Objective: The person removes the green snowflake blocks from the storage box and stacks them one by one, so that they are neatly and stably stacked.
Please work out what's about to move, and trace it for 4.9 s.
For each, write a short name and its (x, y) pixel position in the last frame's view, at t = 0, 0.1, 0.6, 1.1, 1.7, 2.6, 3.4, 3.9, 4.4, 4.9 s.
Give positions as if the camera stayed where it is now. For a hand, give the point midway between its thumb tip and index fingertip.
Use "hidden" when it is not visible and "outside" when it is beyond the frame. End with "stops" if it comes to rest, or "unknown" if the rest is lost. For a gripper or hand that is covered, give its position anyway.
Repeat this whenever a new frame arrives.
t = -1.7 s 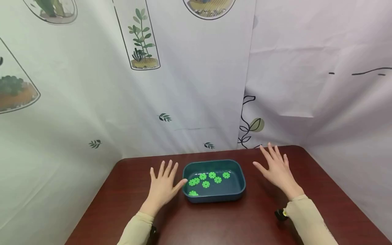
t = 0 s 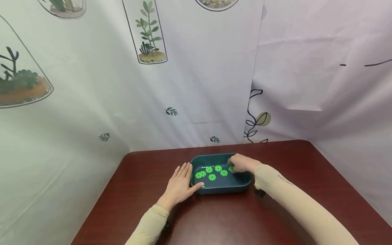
green snowflake block: (231, 168) (231, 169) (233, 173) (232, 172) (241, 155) (270, 150) (274, 163) (276, 163) stops
right hand: (228, 171) (229, 172) (232, 176) (231, 173) (239, 154) (270, 149) (275, 163) (278, 163) (279, 163) (273, 154)

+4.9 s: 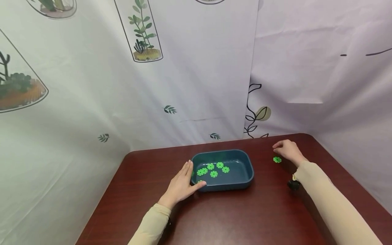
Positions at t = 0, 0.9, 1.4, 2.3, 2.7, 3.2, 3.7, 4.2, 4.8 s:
green snowflake block: hidden hidden hidden hidden hidden (204, 184) (206, 183) (206, 182) (208, 161)
right hand: (273, 150) (218, 145) (198, 166) (195, 183) (197, 185) (201, 184) (202, 185) (202, 182) (206, 161)

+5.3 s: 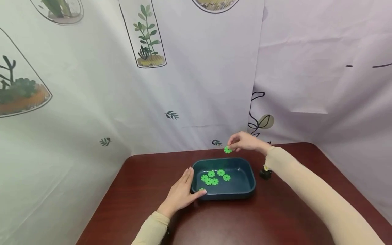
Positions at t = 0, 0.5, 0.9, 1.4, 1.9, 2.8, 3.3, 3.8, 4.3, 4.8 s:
green snowflake block: (228, 150) (258, 144) (276, 158) (280, 167) stops
right hand: (226, 150) (257, 143) (275, 156) (280, 166) (280, 169) (282, 168) (281, 168) (281, 168) (277, 158) (249, 152)

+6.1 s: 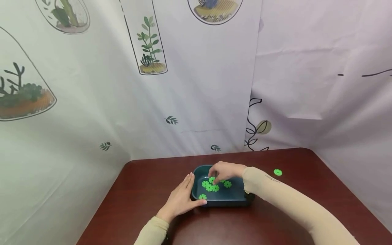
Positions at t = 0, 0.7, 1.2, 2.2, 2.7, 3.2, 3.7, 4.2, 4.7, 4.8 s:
green snowflake block: (203, 197) (203, 197) (203, 197) (203, 197) (202, 195) (202, 194) (203, 185) (213, 161) (239, 143) (244, 142)
right hand: (209, 184) (201, 195) (202, 198) (204, 190) (200, 199) (201, 196) (202, 184) (213, 161) (240, 143) (246, 141)

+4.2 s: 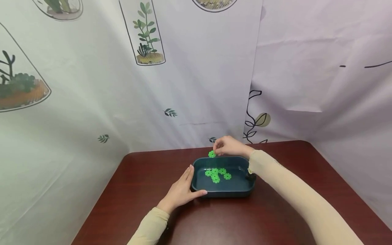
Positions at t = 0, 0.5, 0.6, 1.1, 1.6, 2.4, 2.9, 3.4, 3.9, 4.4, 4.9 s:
green snowflake block: (212, 154) (238, 136) (244, 135) (268, 136) (275, 152) (276, 162) stops
right hand: (212, 154) (239, 136) (245, 135) (271, 136) (278, 152) (279, 162) (278, 163) (275, 166) (275, 166) (273, 161) (256, 150)

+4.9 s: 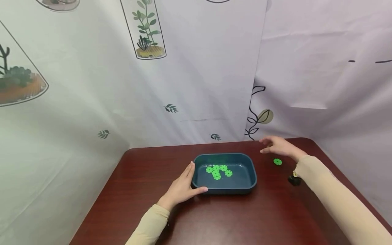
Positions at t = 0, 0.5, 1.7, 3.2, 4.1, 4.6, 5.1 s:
green snowflake block: (228, 174) (228, 174) (228, 174) (229, 176) (225, 159) (237, 146) (263, 136)
right hand: (258, 147) (236, 158) (225, 178) (227, 177) (224, 158) (236, 146) (263, 134)

